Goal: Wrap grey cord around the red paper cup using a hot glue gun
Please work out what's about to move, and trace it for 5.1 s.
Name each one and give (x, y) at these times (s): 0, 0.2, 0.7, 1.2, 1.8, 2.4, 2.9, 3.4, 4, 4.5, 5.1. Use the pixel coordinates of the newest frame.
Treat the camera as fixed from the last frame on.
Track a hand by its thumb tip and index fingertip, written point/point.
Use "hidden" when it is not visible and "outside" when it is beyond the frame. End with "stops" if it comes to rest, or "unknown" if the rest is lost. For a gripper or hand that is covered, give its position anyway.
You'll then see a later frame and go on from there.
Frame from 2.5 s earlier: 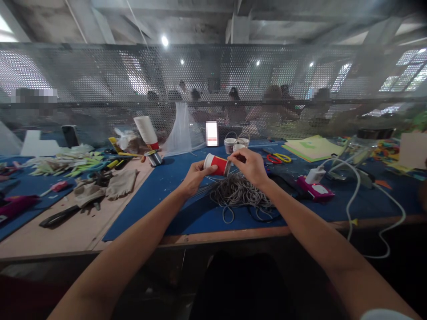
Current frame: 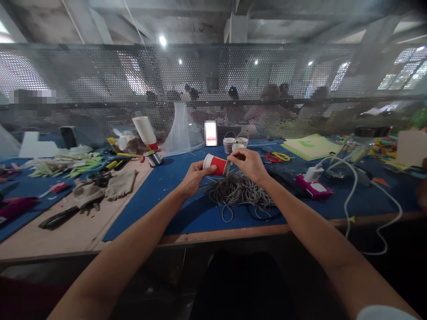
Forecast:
right hand: (228, 157)/(230, 159) (228, 157)/(230, 159) (228, 156)/(230, 157) (229, 155)/(230, 157) (229, 156)/(230, 157) (230, 155)/(231, 157) (230, 155)/(232, 157) (229, 157)/(231, 159) (235, 149)/(228, 156) (227, 159)/(225, 160) (229, 159)/(225, 156)

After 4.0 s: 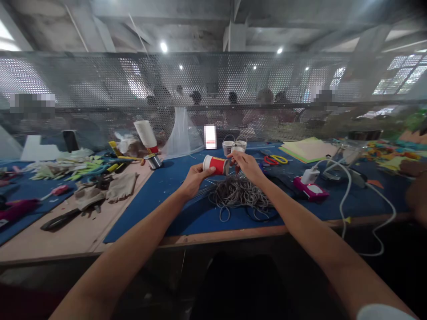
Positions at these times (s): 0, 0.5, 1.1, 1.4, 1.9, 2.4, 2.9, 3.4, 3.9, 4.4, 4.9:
right hand: (234, 152)/(227, 159) (226, 162)/(224, 162) (228, 161)/(224, 159) (233, 159)/(230, 157) (234, 159)/(230, 157) (228, 164)/(223, 161) (228, 165)/(224, 161) (230, 165)/(224, 161) (230, 165)/(225, 161) (231, 163)/(226, 161) (226, 167)/(223, 168)

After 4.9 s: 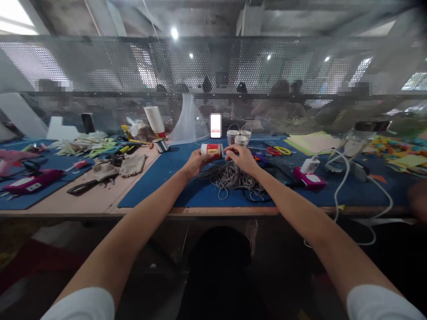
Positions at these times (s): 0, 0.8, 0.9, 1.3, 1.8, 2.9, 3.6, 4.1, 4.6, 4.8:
blue hot glue gun: (260, 156) (254, 154) (254, 152) (261, 147) (247, 130) (245, 135) (239, 148) stops
right hand: (228, 151)/(224, 152) (257, 156)/(263, 154) (258, 158)/(264, 157) (261, 151)/(266, 157) (245, 141)/(250, 143) (242, 145)/(244, 147) (233, 154)/(236, 157) stops

